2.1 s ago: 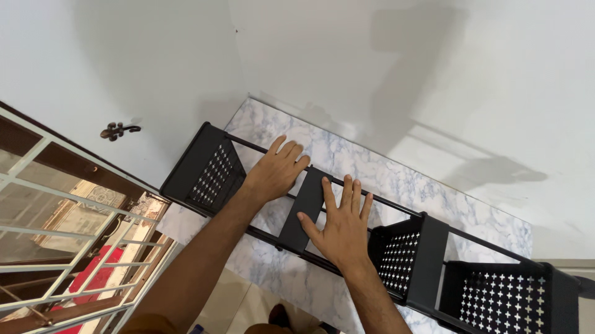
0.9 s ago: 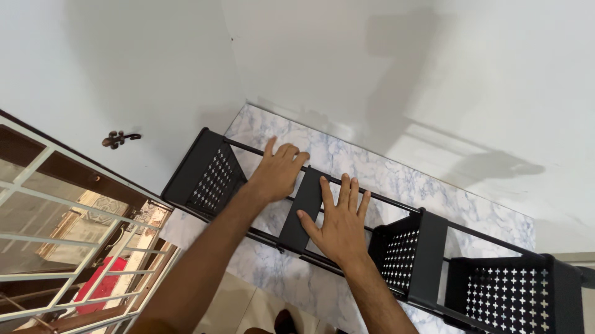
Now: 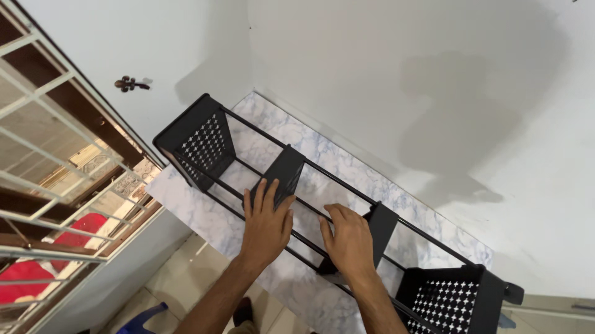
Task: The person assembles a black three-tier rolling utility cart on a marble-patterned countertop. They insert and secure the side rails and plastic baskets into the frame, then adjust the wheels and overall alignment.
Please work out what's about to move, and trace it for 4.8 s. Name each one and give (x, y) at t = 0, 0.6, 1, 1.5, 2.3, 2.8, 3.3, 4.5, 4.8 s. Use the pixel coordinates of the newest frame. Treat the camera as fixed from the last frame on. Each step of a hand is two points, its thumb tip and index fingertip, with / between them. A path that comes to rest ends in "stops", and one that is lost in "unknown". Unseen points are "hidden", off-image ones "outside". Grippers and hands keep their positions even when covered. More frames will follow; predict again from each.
black tiered rolling utility cart: (321, 212) (332, 227) (326, 229) (326, 229) (330, 230) (330, 231) (328, 231) stops
left hand: (290, 213)/(291, 197) (321, 233)/(315, 212) (352, 259)/(339, 247) (350, 255)/(337, 256) (352, 255)/(340, 260) (350, 256)/(339, 261) (344, 258)/(334, 264) (375, 248)/(354, 218) (375, 249)/(356, 219)
right hand: (322, 218)/(327, 207) (362, 290)/(369, 263) (381, 304)/(374, 277) (373, 295)/(370, 278) (382, 306)/(388, 285) (381, 297)/(375, 290) (375, 301)/(366, 301) (392, 223)/(393, 233) (388, 228)/(392, 231)

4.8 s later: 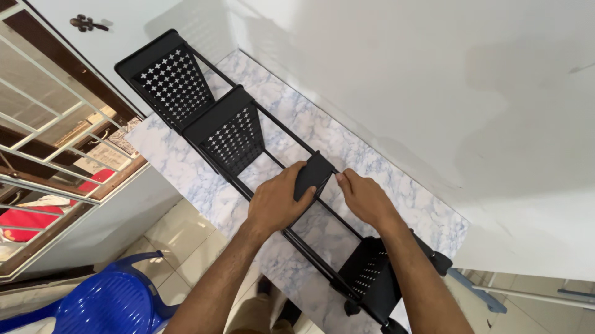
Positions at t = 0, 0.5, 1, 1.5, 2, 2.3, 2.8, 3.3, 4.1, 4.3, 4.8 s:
black tiered rolling utility cart: (275, 169) (271, 168) (270, 168) (275, 170) (274, 174) (275, 176) (275, 175) (272, 175) (272, 168) (267, 170) (261, 164)
left hand: (312, 189)/(300, 162) (313, 190)/(302, 165) (309, 187)/(298, 162) (288, 177)/(287, 173) (284, 176)/(282, 174) (283, 175)/(280, 174) (281, 173)/(280, 173) (282, 175)/(280, 173) (290, 200)/(291, 169) (285, 201)/(288, 175) (265, 190)/(260, 196)
right hand: (337, 177)/(345, 183) (338, 183)/(343, 171) (335, 170)/(332, 186) (331, 179)/(338, 165) (337, 178)/(337, 173) (338, 172)/(331, 178) (345, 188)/(347, 171) (346, 178)/(345, 191) (347, 186)/(351, 176) (341, 185)/(343, 178) (297, 240)/(295, 217)

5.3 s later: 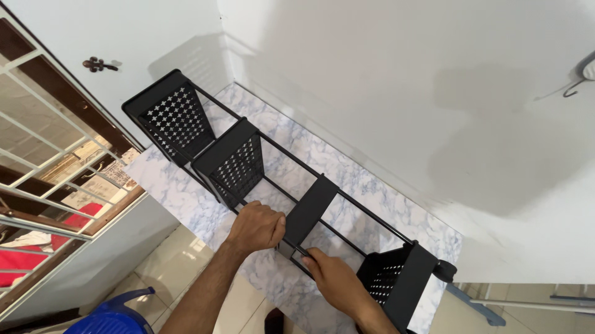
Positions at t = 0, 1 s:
black tiered rolling utility cart: (275, 190) (271, 169)
left hand: (282, 218)/(274, 227) (265, 184)/(259, 193)
right hand: (304, 259)/(306, 261) (324, 259)/(328, 243)

